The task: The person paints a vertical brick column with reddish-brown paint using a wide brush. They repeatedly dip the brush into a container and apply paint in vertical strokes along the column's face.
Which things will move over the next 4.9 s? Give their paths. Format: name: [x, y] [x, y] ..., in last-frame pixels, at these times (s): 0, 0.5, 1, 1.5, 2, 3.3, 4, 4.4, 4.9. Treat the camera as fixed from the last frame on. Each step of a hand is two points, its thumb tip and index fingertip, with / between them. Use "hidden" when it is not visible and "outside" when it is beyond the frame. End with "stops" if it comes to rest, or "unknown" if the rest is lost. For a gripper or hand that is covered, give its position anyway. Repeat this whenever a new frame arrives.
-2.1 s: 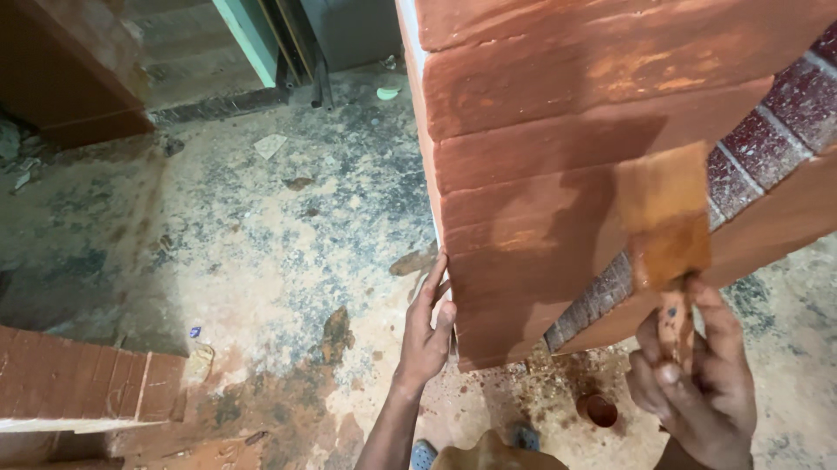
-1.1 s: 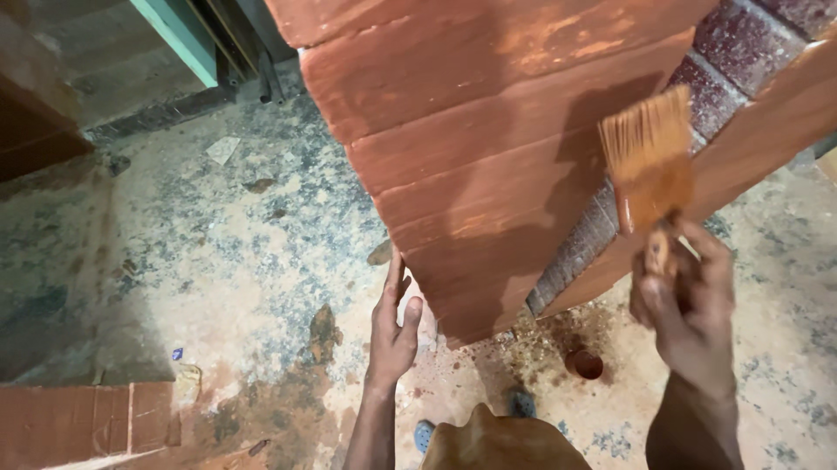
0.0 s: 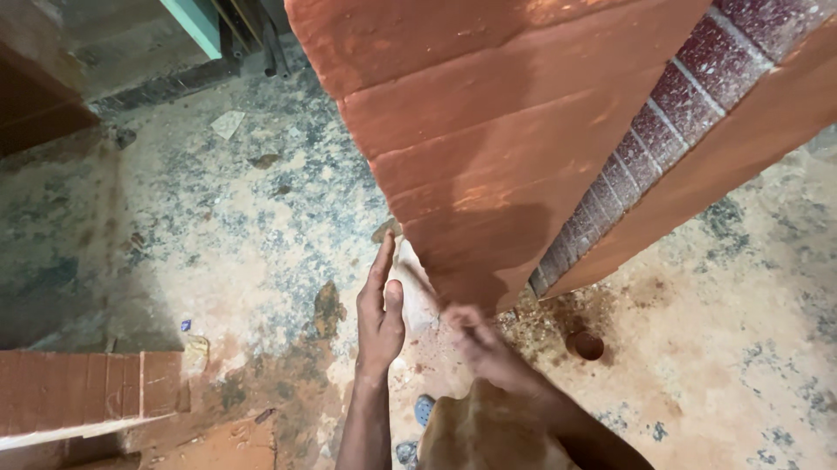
wide paintbrush: [421, 282] [556, 254] [485, 274] [509, 267] [616, 242] [468, 268] [565, 218] [574, 186] [534, 180]
left hand: [395, 282]/[387, 241] [425, 296]/[402, 243] [414, 288]/[389, 241] [421, 292]/[397, 244] [434, 296]/[398, 247] [413, 295]/[391, 242] [408, 301]/[394, 242] [406, 304]/[396, 246] [430, 302]/[399, 253]
right hand: [456, 334]/[448, 318] [568, 288]/[559, 269] [501, 307]/[494, 293] [507, 305]/[505, 295] [613, 286]/[615, 270] [490, 334]/[489, 301] [540, 292]/[554, 249] [613, 260]/[592, 242] [520, 297]/[538, 234]

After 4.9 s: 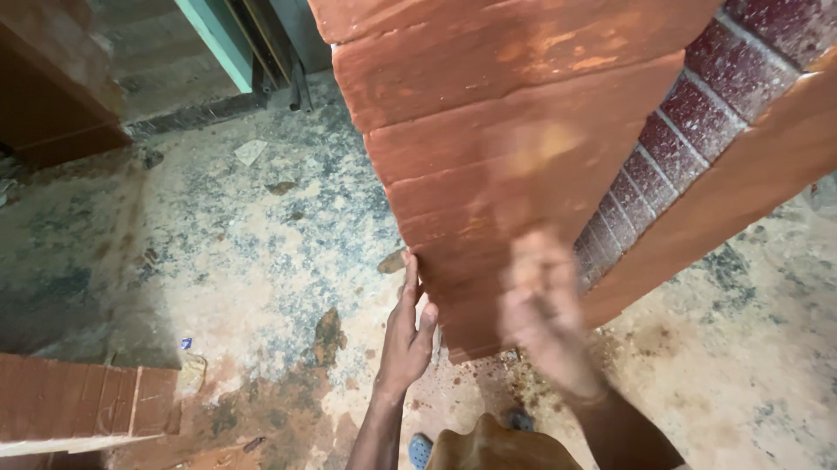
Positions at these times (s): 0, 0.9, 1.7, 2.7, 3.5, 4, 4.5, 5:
wide paintbrush: [530, 196] [582, 228] [601, 207] [490, 251] [468, 243] [458, 340] [514, 238] [492, 321]
left hand: [431, 308]/[407, 262] [434, 300]/[410, 257] [435, 297]/[412, 259] [426, 305]/[412, 264] [405, 305]/[400, 261] [401, 303]/[399, 264] [402, 297]/[406, 259] [415, 298]/[407, 260]
right hand: [513, 302]/[531, 245] [579, 294]/[598, 257] [628, 298]/[628, 242] [509, 308]/[514, 282] [503, 334]/[504, 282] [467, 369]/[466, 355] [538, 329]/[538, 275] [506, 355]/[500, 337]

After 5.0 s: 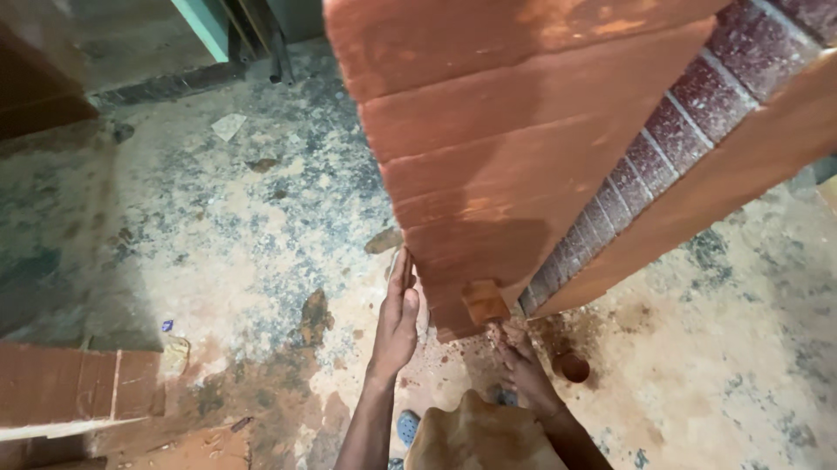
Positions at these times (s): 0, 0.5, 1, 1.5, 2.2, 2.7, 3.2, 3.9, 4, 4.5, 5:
wide paintbrush: [488, 308] [588, 193] [547, 293] [614, 218] [432, 304] [573, 260] [471, 282] [464, 279] [451, 291] [616, 250] [456, 280]
left hand: [413, 289]/[403, 249] [424, 282]/[403, 244] [437, 281]/[403, 244] [431, 279]/[404, 246] [430, 282]/[406, 260] [444, 285]/[404, 258] [402, 287]/[391, 256] [417, 289]/[405, 253] [414, 288]/[404, 253] [425, 290]/[404, 251] [409, 296]/[393, 258]
right hand: [502, 342]/[495, 324] [608, 282]/[612, 241] [570, 323]/[557, 313] [608, 281]/[606, 261] [462, 355]/[456, 331] [575, 312]/[579, 298] [498, 336]/[492, 309] [488, 344]/[484, 311] [493, 345]/[483, 314] [606, 310]/[615, 285] [486, 339]/[480, 307]

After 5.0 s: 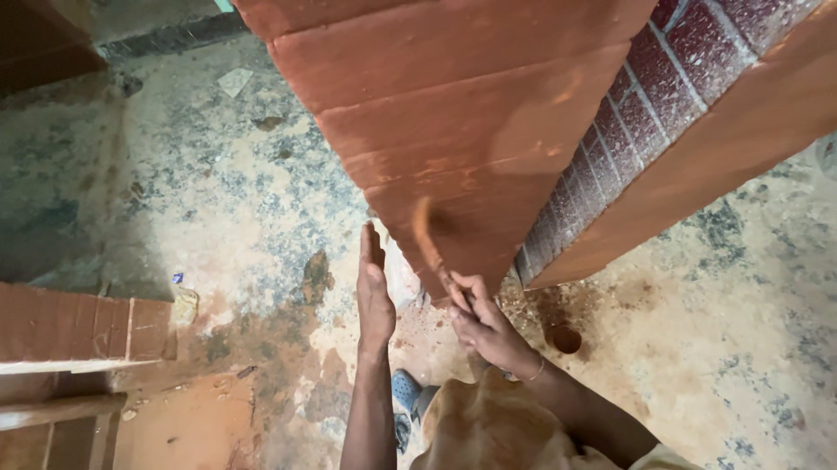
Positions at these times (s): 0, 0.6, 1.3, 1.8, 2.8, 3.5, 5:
wide paintbrush: [430, 252] [535, 226] [406, 239] [592, 205] [726, 195] [456, 130] [459, 206]
right hand: [455, 312]/[453, 280] [568, 289]/[558, 256] [443, 317]/[440, 279] [587, 282]/[593, 244] [664, 276]/[696, 249] [508, 247]/[481, 183] [479, 275]/[480, 258]

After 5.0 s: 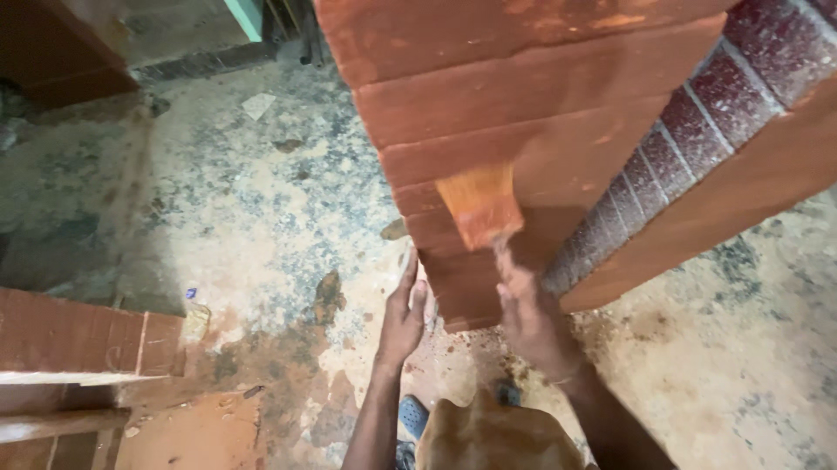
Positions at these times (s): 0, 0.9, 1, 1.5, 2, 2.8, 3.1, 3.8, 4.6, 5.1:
wide paintbrush: [489, 222] [458, 244] [441, 211] [452, 305] [409, 222] [446, 267] [467, 233] [485, 266] [485, 302] [467, 229]
left hand: [423, 281]/[412, 251] [453, 296]/[469, 289] [437, 274]/[458, 268] [453, 339]/[465, 344] [429, 305]/[406, 261] [462, 313]/[451, 296] [479, 321]/[459, 272] [484, 315]/[484, 284] [485, 337]/[476, 321] [464, 307]/[450, 266]
right hand: [506, 290]/[508, 274] [545, 239]/[551, 208] [533, 214]/[537, 183] [531, 210]/[539, 188] stops

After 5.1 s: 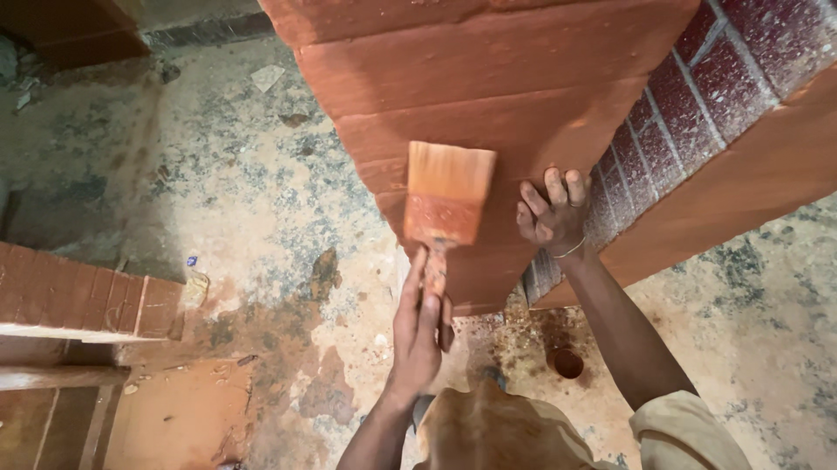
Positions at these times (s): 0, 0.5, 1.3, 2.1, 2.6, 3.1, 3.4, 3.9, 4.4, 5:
wide paintbrush: [442, 218] [445, 300] [423, 277] [410, 192] [465, 278] [432, 263] [433, 261] [495, 263] [535, 263] [613, 206]
left hand: [432, 298]/[423, 255] [445, 331]/[438, 322] [427, 322]/[419, 298] [414, 284]/[396, 241] [461, 327]/[453, 300] [433, 325]/[423, 295] [430, 324]/[421, 289] [480, 333]/[478, 305] [426, 260]/[389, 222] [418, 252]/[389, 213]
right hand: [521, 204]/[524, 183] [524, 204]/[527, 186] [524, 207]/[527, 188] [533, 209]/[534, 183] [610, 314]/[646, 307] [595, 322]/[607, 307] [608, 323]/[613, 296] [501, 320]/[486, 298] [545, 302]/[541, 310] [630, 287]/[629, 250]

